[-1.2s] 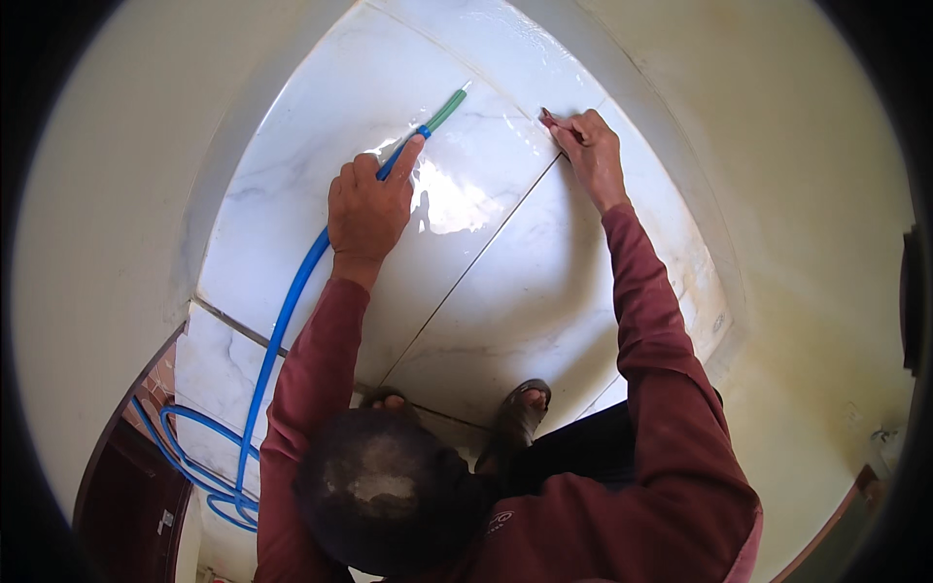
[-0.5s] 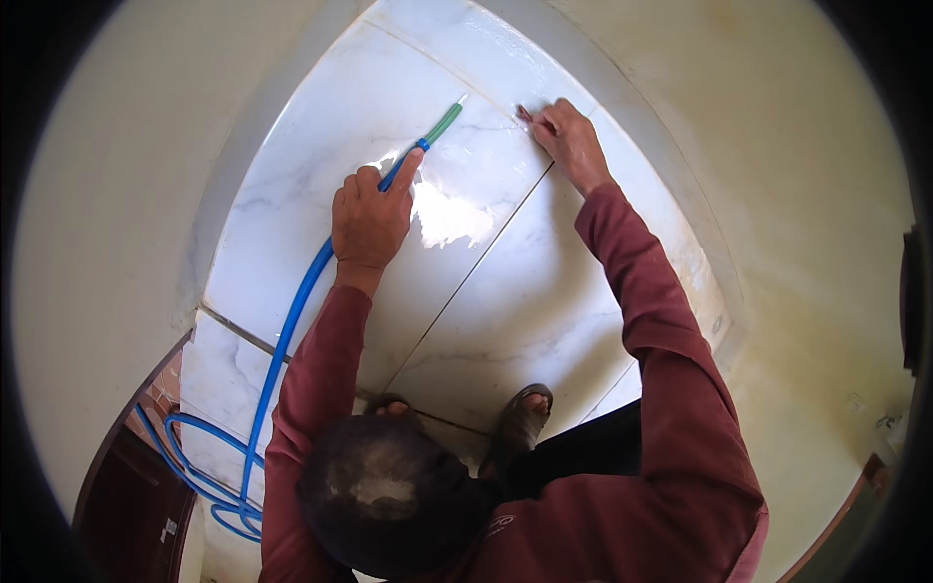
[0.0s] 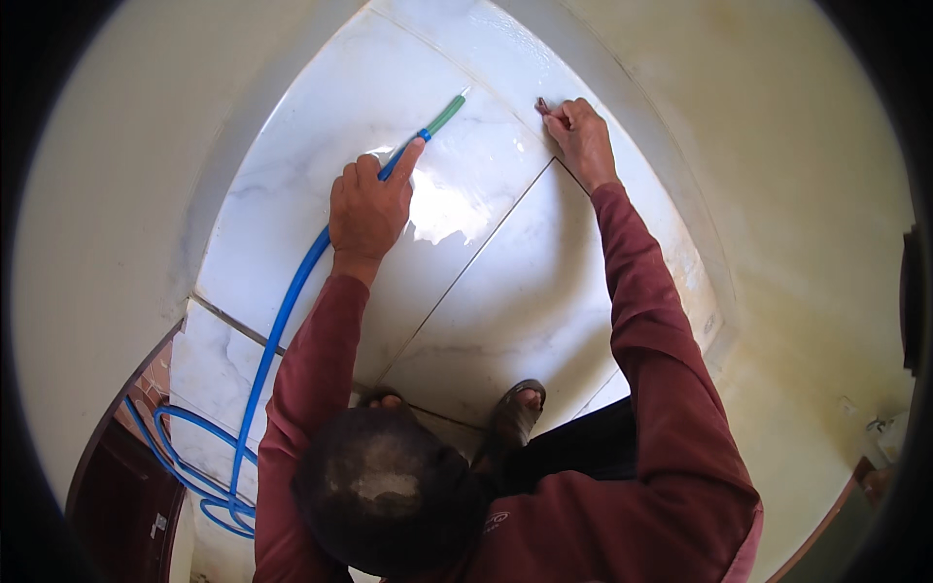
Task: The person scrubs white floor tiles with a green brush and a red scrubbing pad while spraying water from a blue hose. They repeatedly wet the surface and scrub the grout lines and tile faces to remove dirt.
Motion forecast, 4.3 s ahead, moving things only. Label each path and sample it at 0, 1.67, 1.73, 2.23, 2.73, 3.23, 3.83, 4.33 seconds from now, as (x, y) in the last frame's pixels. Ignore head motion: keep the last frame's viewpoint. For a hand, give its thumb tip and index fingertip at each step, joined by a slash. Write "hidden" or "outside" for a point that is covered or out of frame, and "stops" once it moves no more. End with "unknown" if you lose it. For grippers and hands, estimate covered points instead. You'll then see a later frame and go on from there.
red scrubbing pad: (544, 108) (461, 3) (463, 2) outside outside outside outside outside
right hand: (547, 126)/(555, 126) (460, 16)/(455, 6) (462, 17)/(459, 6) outside outside outside (450, 1)/outside outside

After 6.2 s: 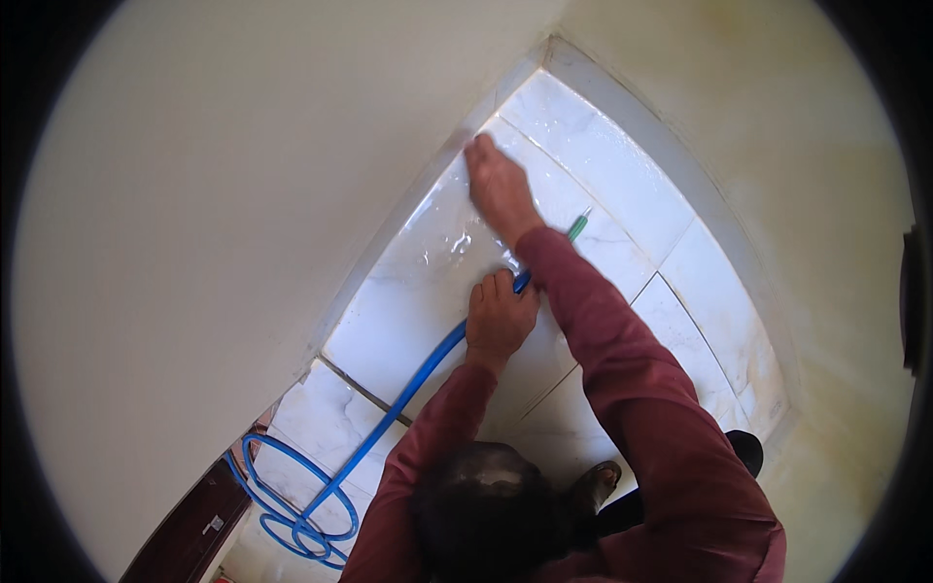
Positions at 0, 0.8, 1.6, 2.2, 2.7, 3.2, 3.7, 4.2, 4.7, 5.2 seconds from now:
blue hose with green nozzle: (420, 376) (420, 376) (422, 371) (428, 372) (427, 364) (566, 298) (433, 452) (312, 455) stops
red scrubbing pad: (469, 144) (489, 131) (527, 88) (709, 236) (713, 254) (682, 281) (590, 346) (482, 407) (386, 282) (523, 111)
left hand: (527, 286)/(541, 262) (526, 286)/(548, 256) (519, 284)/(546, 255) (520, 282)/(546, 257) (504, 274)/(527, 247) (538, 316)/(560, 289) (537, 386)/(555, 357) (396, 399)/(377, 373) (398, 391)/(384, 372) (401, 396)/(388, 375)
right hand: (476, 157)/(479, 156) (492, 143)/(488, 142) (530, 102)/(531, 96) (707, 246)/(708, 238) (707, 266)/(708, 262) (684, 299)/(684, 295) (612, 354)/(613, 339) (507, 406)/(492, 398) (414, 286)/(400, 280) (523, 127)/(516, 115)

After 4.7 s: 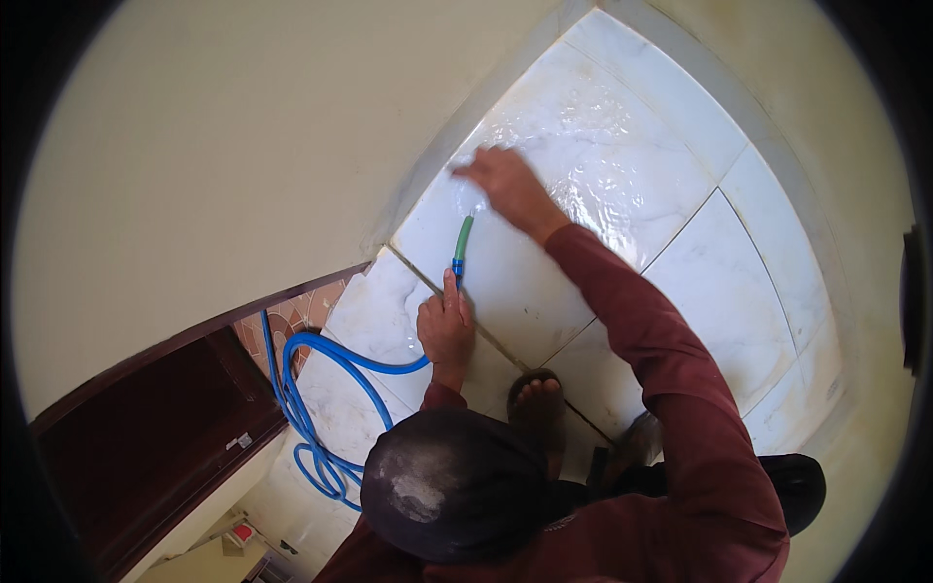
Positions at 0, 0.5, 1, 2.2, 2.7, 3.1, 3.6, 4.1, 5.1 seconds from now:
blue hose with green nozzle: (357, 360) (360, 358) (359, 356) (354, 350) (359, 352) (367, 355) (391, 343) (391, 343) (363, 317)
red scrubbing pad: (459, 172) (583, 42) (486, 93) (435, 147) (481, 144) (564, 270) (544, 297) (546, 331) (550, 201)
left hand: (459, 295)/(448, 269) (461, 301)/(451, 274) (455, 302)/(446, 275) (451, 304)/(442, 278) (458, 307)/(448, 281) (467, 298)/(455, 269) (526, 295)/(522, 288) (538, 307)/(530, 305) (468, 307)/(462, 293)
right hand: (486, 177)/(473, 171) (584, 55)/(578, 46) (478, 89)/(480, 93) (441, 117)/(444, 123) (483, 130)/(488, 131) (562, 260)/(558, 256) (548, 301)/(546, 293) (550, 312)/(541, 300) (554, 193)/(546, 183)

